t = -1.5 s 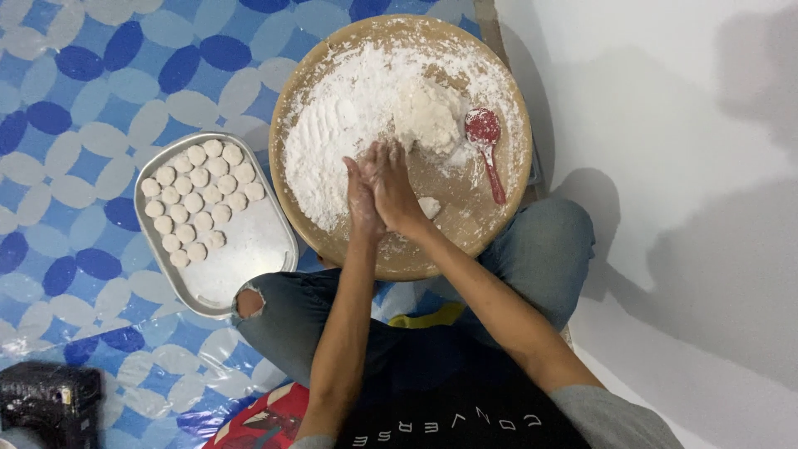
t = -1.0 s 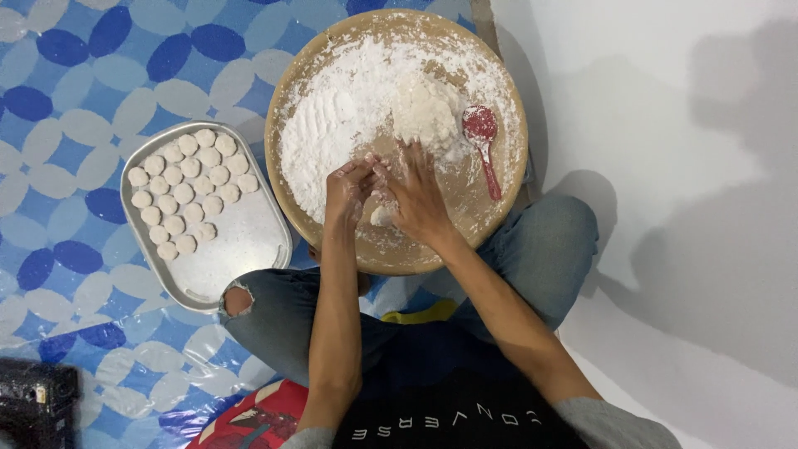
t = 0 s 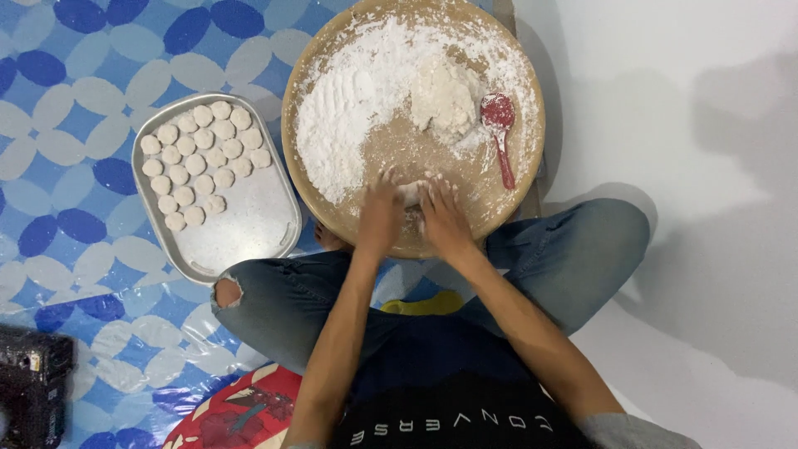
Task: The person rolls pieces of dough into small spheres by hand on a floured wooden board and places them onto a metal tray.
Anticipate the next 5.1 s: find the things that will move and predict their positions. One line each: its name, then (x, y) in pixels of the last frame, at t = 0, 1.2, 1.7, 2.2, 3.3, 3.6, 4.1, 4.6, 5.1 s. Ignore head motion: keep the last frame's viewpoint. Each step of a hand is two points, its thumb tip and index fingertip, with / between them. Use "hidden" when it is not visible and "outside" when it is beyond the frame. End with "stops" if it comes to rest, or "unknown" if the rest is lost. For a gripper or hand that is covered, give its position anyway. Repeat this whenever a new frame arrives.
white dough log: (410, 192) (402, 143) (403, 148) (411, 177) (415, 168) (413, 172) (415, 186) (410, 187) (407, 195)
left hand: (400, 196)/(404, 191) (412, 178)/(401, 152) (394, 160)/(392, 144) (392, 186)/(391, 180) (414, 190)/(413, 171) (409, 185)/(403, 176) (398, 210)/(403, 189) (414, 199)/(403, 164) (383, 201)/(382, 187)
right hand: (420, 217)/(420, 186) (415, 182)/(410, 151) (421, 169)/(409, 145) (435, 193)/(427, 177) (424, 203)/(417, 169) (428, 190)/(419, 165) (423, 212)/(417, 191) (413, 199)/(405, 167) (436, 203)/(424, 184)

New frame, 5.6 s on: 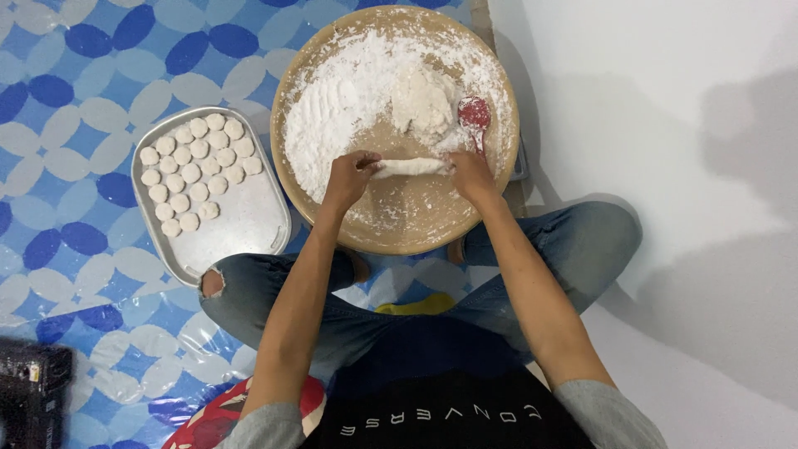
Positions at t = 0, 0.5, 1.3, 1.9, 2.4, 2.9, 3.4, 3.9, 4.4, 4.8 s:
white dough log: (409, 166) (410, 170) (426, 132) (426, 135) (421, 138) (405, 138) (436, 156) (448, 162) (425, 165) (425, 165)
small white dough ball: hidden hidden hidden hidden hidden hidden (446, 122) (439, 131) (393, 147) (394, 155)
left hand: (378, 165)/(379, 158) (382, 159)/(382, 147) (429, 156)/(423, 150) (424, 150)/(428, 148) (428, 153)/(431, 157) (409, 148)/(413, 148) (442, 181)/(446, 146) (450, 165)/(452, 151) (375, 107)/(399, 95) (350, 104)/(410, 76)
right hand: (455, 173)/(444, 163) (402, 185)/(400, 168) (428, 147)/(431, 142) (448, 132)/(449, 120) (435, 164)/(430, 134) (443, 157)/(445, 145) (453, 135)/(465, 92) (442, 141)/(447, 125) (407, 162)/(419, 116) (391, 102)/(368, 51)

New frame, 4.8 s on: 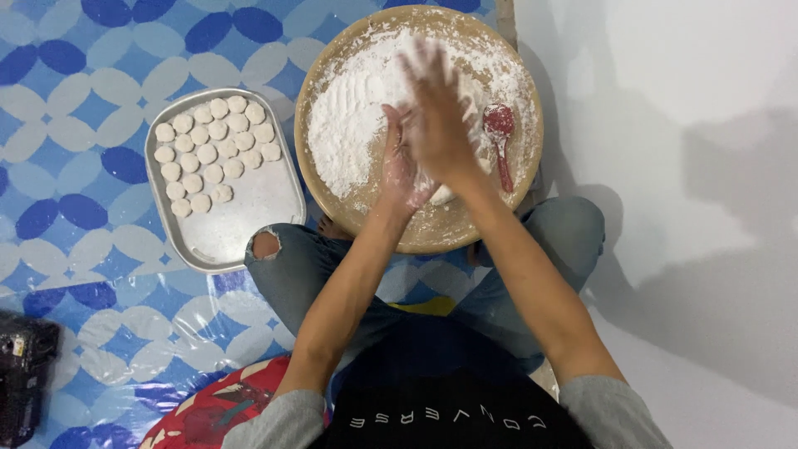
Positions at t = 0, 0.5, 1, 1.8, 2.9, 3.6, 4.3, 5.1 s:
white dough log: (454, 186) (454, 186) (454, 186) (454, 186) (454, 186) (454, 186) (454, 186) (458, 159)
small white dough ball: (412, 161) (413, 172) (415, 185) (423, 163) hidden (411, 142) (394, 153) hidden
left hand: (380, 108)/(438, 86) (369, 126)/(397, 104) (363, 134)/(413, 110) (413, 111)/(424, 94) (367, 128)/(427, 101) (416, 139)/(413, 128) (377, 147)/(393, 141) (450, 186)/(442, 156)
right hand: (418, 109)/(403, 57) (372, 151)/(375, 104) (426, 128)/(435, 80) (512, 75)/(465, 66) (433, 120)/(435, 59) (442, 134)/(437, 111) (404, 172)/(399, 150) (465, 167)/(461, 157)

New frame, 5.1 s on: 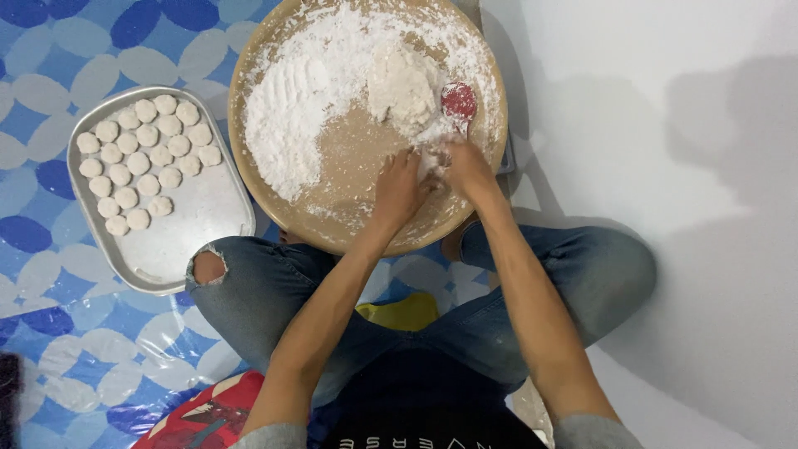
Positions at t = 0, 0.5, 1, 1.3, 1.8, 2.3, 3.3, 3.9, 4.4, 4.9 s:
white dough log: (430, 165) (427, 158) (408, 165) (372, 186) stops
small white dough ball: hidden hidden hidden (383, 153) (363, 143) (365, 145) (363, 147) (358, 144) (369, 147) (364, 160)
left hand: (429, 185)/(418, 154) (423, 168)/(420, 162) (422, 175)/(408, 142) (366, 139)/(380, 128) (356, 136)/(365, 122) (363, 140)/(371, 119) (370, 148)/(366, 134) (362, 147)/(329, 107) (361, 154)/(329, 108) (361, 149)/(348, 119)
right hand: (443, 165)/(438, 154) (434, 156)/(432, 152) (431, 175)/(432, 152) (402, 185)/(406, 136) (399, 195)/(378, 146) (393, 180)/(376, 144) (379, 169)/(388, 138) (380, 198)/(368, 117) (386, 171)/(374, 138) (403, 186)/(393, 126)

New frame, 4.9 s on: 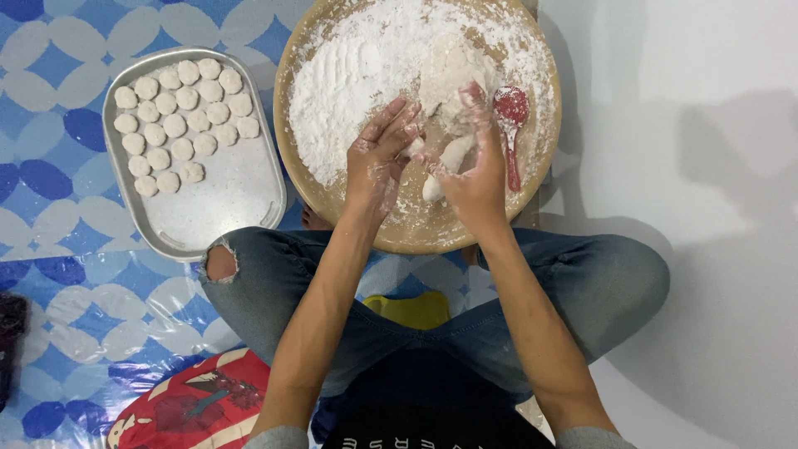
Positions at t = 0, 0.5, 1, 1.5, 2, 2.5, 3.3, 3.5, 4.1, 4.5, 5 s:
small white dough ball: (414, 146) (432, 138) (437, 135) (419, 156) (405, 143) (405, 137) (413, 153) (425, 143) (413, 146) (383, 164) (382, 150)
left hand: (413, 134)/(403, 101) (387, 117)/(395, 89) (383, 119)/(394, 93) (415, 162)/(420, 140) (419, 165)/(405, 121) (410, 147)/(395, 97) (415, 157)/(407, 99) (396, 159)/(412, 102) (403, 136)/(375, 87) (321, 110)/(402, 89) (373, 123)/(392, 76)
right hand: (451, 179)/(454, 114) (446, 156)/(442, 103) (438, 152)/(433, 134) (442, 161)/(429, 149) (432, 163)/(413, 145) (429, 168)/(410, 132) (419, 156)/(420, 150) (440, 139)/(439, 133) (430, 169)/(424, 109) (380, 179)/(368, 163) (414, 148)/(382, 117)

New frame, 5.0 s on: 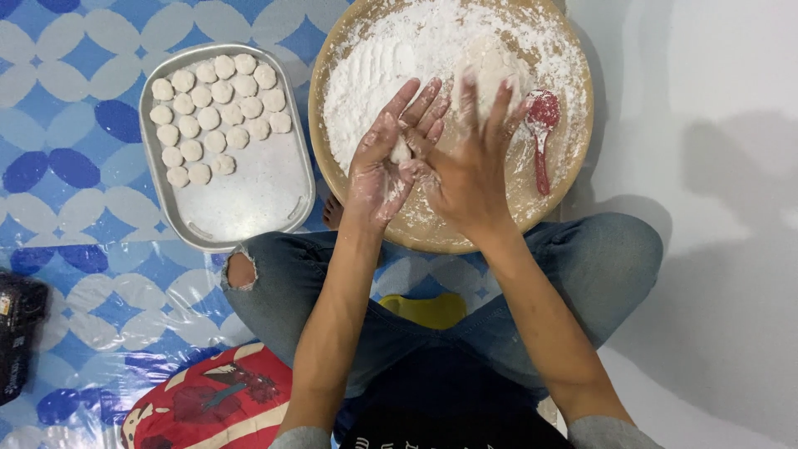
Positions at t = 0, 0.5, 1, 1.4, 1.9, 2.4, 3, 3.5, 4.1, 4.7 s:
small white dough ball: (400, 151) (384, 129) (391, 124) (396, 145) (388, 157) (426, 166) (416, 173) (428, 173) hidden hidden
left hand: (395, 123)/(414, 79) (297, 129)/(365, 81) (309, 131)/(371, 82) (381, 106)/(400, 93) (427, 143)/(421, 154) (363, 113)/(446, 104) (352, 110)/(438, 71) (341, 140)/(402, 85) (333, 135)/(395, 80) (363, 132)/(415, 84)
right hand: (430, 151)/(402, 118) (383, 219)/(384, 186) (373, 224)/(375, 174) (397, 218)/(406, 186) (393, 242)/(422, 210) (416, 180)/(417, 140) (444, 196)/(410, 141) (405, 112)/(407, 55) (374, 215)/(367, 132) (383, 152)/(405, 88)

